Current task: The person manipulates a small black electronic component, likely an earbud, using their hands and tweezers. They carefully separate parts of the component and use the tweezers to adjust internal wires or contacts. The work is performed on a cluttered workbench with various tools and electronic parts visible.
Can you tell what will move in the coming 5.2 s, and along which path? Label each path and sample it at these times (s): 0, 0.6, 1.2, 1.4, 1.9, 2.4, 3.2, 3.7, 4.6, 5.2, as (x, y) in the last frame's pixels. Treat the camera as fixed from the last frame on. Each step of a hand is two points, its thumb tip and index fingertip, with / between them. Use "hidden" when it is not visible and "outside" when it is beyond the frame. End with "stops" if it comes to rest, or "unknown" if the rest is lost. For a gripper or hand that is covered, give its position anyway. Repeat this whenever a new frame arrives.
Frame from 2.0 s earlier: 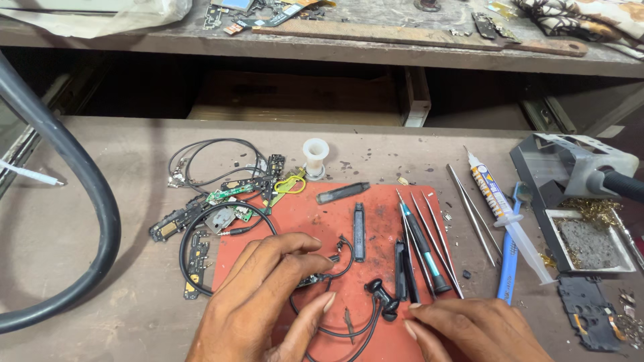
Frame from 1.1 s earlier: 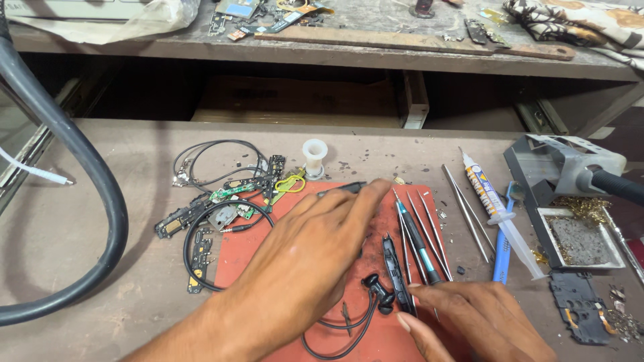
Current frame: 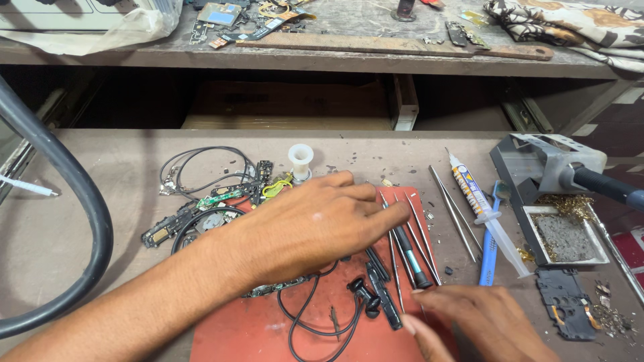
black plastic casing half: (377, 264) (451, 269) (450, 262) (437, 249) hidden hidden hidden hidden hidden (434, 284)
left hand: (356, 260)/(394, 214) (417, 246)/(483, 190) (345, 226)/(357, 194) (286, 245)/(292, 226) (240, 269)/(227, 269) (417, 335)/(382, 279) outside/(533, 307) (473, 344)/(488, 300) (370, 306)/(372, 214) (281, 242)/(286, 230)
right hand: (412, 327)/(424, 303) (467, 281)/(475, 275) (459, 270)/(471, 266) (442, 268)/(449, 254) (380, 285)/(381, 261) (379, 276)/(357, 242) (218, 235)/(219, 222) (220, 229)/(227, 218) (327, 222)/(311, 199) (342, 216)/(340, 206)

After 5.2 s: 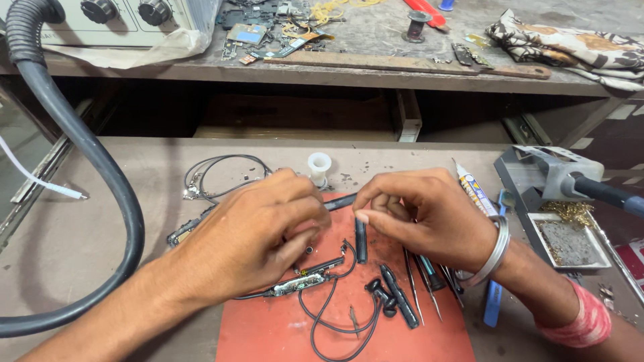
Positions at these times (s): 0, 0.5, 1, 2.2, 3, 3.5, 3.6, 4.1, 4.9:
black neckband earphones with exposed circuit board: (300, 283) (300, 283) (320, 275) (320, 256) (317, 266) (312, 272) (312, 273) (314, 264) (315, 262)
left hand: (310, 240)/(315, 228) (297, 238)/(317, 223) (323, 253)/(326, 236) (326, 247)/(327, 240) (328, 257)/(323, 249) (327, 263)/(324, 253) (328, 264)/(327, 255) (325, 255)/(323, 247) (327, 248)/(327, 242)
right hand: (364, 218)/(362, 209) (361, 249)/(344, 235) (357, 258)/(347, 243) (351, 245)/(342, 206) (347, 250)/(342, 233) (352, 252)/(345, 236) (352, 253)/(346, 239) (347, 258)/(338, 233) (350, 252)/(338, 229)

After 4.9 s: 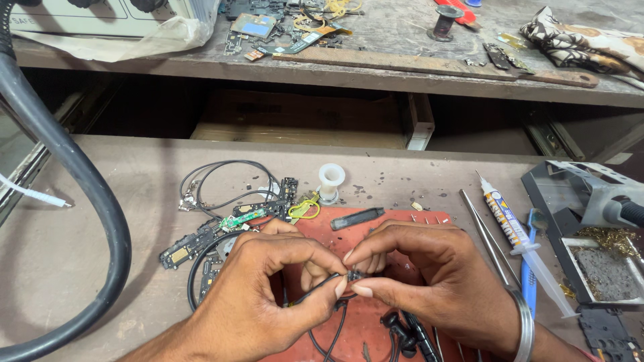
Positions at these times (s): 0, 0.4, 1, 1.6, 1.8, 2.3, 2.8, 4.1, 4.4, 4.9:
black neckband earphones with exposed circuit board: (320, 288) (320, 293) (329, 297) (346, 297) (346, 297) (345, 297) (350, 296) (338, 304) (331, 309) (342, 298)
left hand: (339, 288)/(339, 281) (342, 303)/(340, 286) (353, 328)/(349, 284) (345, 295)/(347, 291) (343, 296)/(342, 292) (345, 295)/(346, 282) (349, 297)/(347, 285) (341, 291)/(340, 293) (343, 287)/(344, 291) (338, 296)/(331, 298)
right hand: (364, 291)/(351, 264) (366, 288)/(356, 271) (371, 283)/(362, 264) (365, 294)/(363, 275) (366, 295)/(357, 272) (367, 291)/(359, 274) (366, 284)/(361, 271) (366, 283)/(352, 267) (367, 281)/(353, 268) (360, 288)/(350, 274)

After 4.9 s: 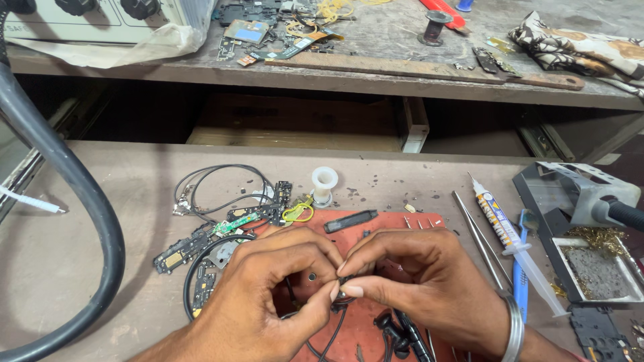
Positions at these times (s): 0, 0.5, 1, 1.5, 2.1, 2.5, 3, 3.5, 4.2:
black neckband earphones with exposed circuit board: (337, 298) (305, 310) (304, 309) (326, 298) (317, 307) (325, 299) (307, 299) (305, 306) (306, 296)
left hand: (334, 295)/(326, 298) (335, 301)/(334, 289) (336, 290)/(330, 287) (333, 277)/(340, 269) (333, 275)/(342, 269) (332, 284)/(332, 278) (335, 292)/(325, 281) (338, 298)/(325, 286) (333, 284)/(335, 266)
right hand: (355, 288)/(345, 274) (353, 299)/(352, 290) (349, 295)/(352, 292) (362, 264)/(348, 250) (364, 266)/(351, 252) (357, 272)/(344, 259) (353, 283)/(347, 269) (347, 296)/(347, 284) (361, 279)/(352, 265)

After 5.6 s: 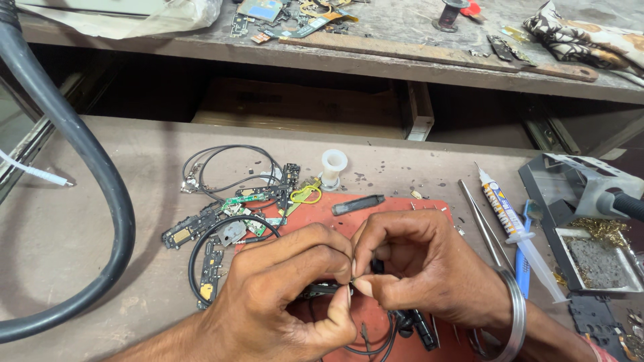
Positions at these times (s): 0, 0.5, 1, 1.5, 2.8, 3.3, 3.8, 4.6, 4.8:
black neckband earphones with exposed circuit board: (318, 290) (314, 292) (324, 263) (330, 279) (311, 288) (314, 293) (312, 294) (309, 281) (308, 283)
left hand: (348, 290)/(343, 275) (342, 294)/(339, 277) (331, 265)/(338, 244) (339, 260)/(343, 254) (339, 278)/(325, 276) (333, 278)/(324, 278) (332, 278)/(319, 284) (338, 268)/(341, 260) (338, 270)/(337, 261)
right hand: (362, 291)/(362, 278) (363, 288)/(364, 274) (363, 257)/(350, 244) (361, 255)/(350, 240) (355, 264)/(346, 252) (347, 276)/(342, 267) (347, 283)/(346, 275) (359, 254)/(347, 245) (356, 259)/(348, 245)

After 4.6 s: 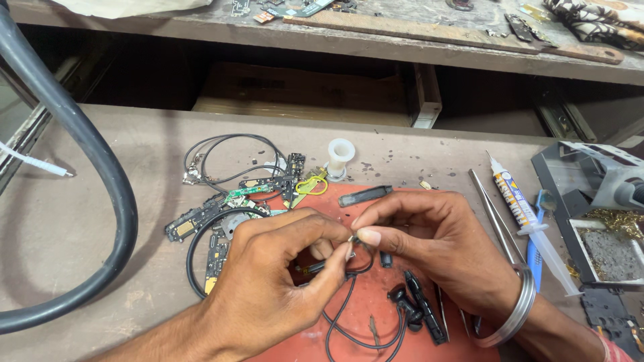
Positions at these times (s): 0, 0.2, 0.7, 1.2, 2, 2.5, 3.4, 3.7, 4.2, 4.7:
black neckband earphones with exposed circuit board: (317, 267) (316, 270) (324, 278) (328, 296) (330, 280) (314, 278) (312, 278) stops
left hand: (346, 254)/(349, 247) (347, 257)/(346, 248) (340, 258)/(329, 262) (348, 272)/(338, 279) (328, 274)/(328, 273) (337, 267)/(329, 259) (340, 259)/(327, 257) (341, 260)/(326, 258) (337, 257)/(320, 254) (337, 258)/(314, 257)
right hand: (368, 240)/(356, 232) (365, 246)/(356, 232) (358, 265)/(357, 253) (359, 281)/(361, 270) (370, 283)/(365, 269) (367, 275)/(363, 251) (375, 265)/(365, 215) (374, 257)/(368, 208) (377, 244)/(367, 210) (384, 239)/(386, 214)

